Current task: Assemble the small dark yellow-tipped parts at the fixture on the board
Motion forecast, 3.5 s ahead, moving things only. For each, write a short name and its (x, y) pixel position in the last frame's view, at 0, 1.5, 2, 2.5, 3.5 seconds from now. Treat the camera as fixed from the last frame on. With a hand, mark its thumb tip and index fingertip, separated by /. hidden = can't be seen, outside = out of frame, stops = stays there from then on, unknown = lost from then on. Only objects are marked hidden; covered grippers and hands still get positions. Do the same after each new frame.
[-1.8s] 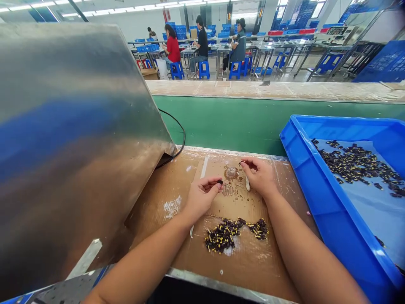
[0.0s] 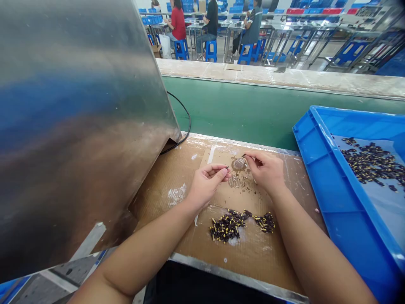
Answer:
small dark oval plastic piece: (227, 171) (227, 174) (227, 174) (229, 177) (232, 181)
small dark yellow-tipped part: (244, 156) (243, 182) (238, 183) (238, 182) (234, 183)
left hand: (229, 170)/(227, 169) (225, 175)/(225, 174) (227, 173)/(227, 175) (227, 177)/(228, 178) (232, 181)/(231, 179)
right hand: (249, 157)/(246, 155) (248, 182)/(246, 175) (239, 187)/(240, 181) (238, 188)/(241, 181) (237, 191)/(236, 183)

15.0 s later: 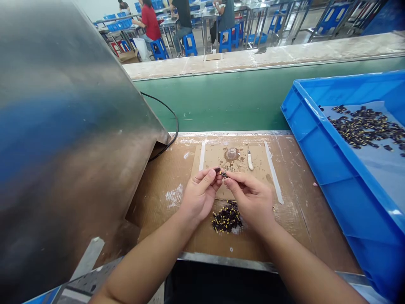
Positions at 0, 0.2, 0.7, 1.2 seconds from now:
small dark oval plastic piece: (217, 171) (218, 171) (220, 174) (226, 170)
right hand: (227, 182)/(224, 174) (226, 182)/(223, 174) (228, 182)/(224, 174) (235, 178)/(229, 173)

